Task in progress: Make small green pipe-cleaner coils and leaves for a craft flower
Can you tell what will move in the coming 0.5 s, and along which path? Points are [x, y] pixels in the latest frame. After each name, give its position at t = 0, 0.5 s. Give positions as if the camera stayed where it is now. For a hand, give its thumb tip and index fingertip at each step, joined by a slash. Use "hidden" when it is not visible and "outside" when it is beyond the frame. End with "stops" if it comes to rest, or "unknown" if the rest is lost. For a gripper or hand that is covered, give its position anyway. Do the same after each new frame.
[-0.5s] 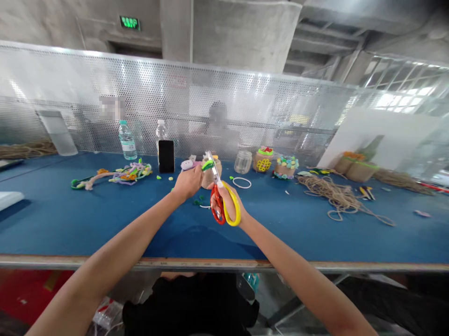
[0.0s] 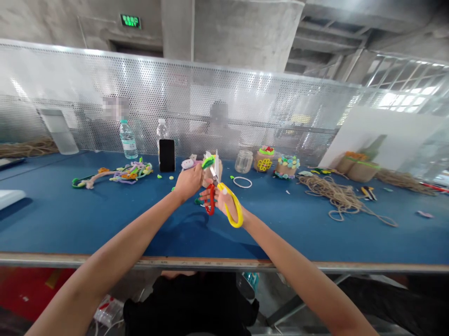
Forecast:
red and yellow handled scissors: [243, 198] [262, 201]
bunch of light and dark green pipe cleaners: [208, 163] [194, 177]
left hand: [205, 177]/[202, 170] [186, 183]/[182, 184]

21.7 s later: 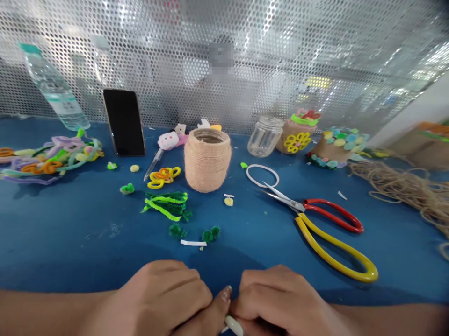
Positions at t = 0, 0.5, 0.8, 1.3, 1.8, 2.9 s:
bunch of light and dark green pipe cleaners: [166, 204] [166, 204] [166, 204] [170, 204] [159, 187] [154, 196]
pale yellow pipe-cleaner coil: [229, 202] [231, 210] [233, 217] [236, 222] hidden [232, 172]
dark green pipe-cleaner piece: hidden hidden hidden hidden [154, 184] [225, 264]
right hand: [239, 310]/outside [239, 225]/[223, 204] [246, 220]/[233, 216] [246, 223]/[233, 209] [251, 199]/[239, 196] [256, 245]/[241, 234]

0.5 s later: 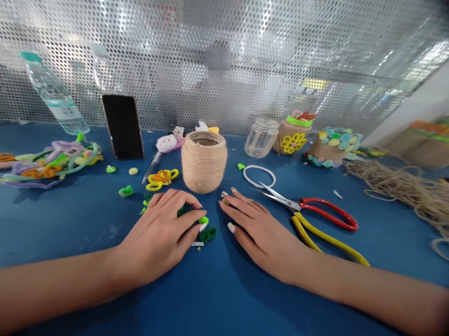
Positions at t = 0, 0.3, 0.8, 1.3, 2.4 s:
bunch of light and dark green pipe cleaners: [149, 204] [149, 204] [169, 203] [154, 187] [153, 198]
pale yellow pipe-cleaner coil: [231, 212] [232, 218] [235, 223] hidden [229, 173]
dark green pipe-cleaner piece: hidden hidden hidden [153, 186] [222, 263]
left hand: [198, 222]/[206, 216] [193, 219]/[208, 207] [170, 202]/[180, 194] [162, 179]/[165, 179] [208, 272]/[221, 278]
right hand: [236, 225]/[220, 204] [243, 220]/[230, 216] [242, 223]/[230, 209] [247, 199]/[236, 197] [251, 244]/[236, 233]

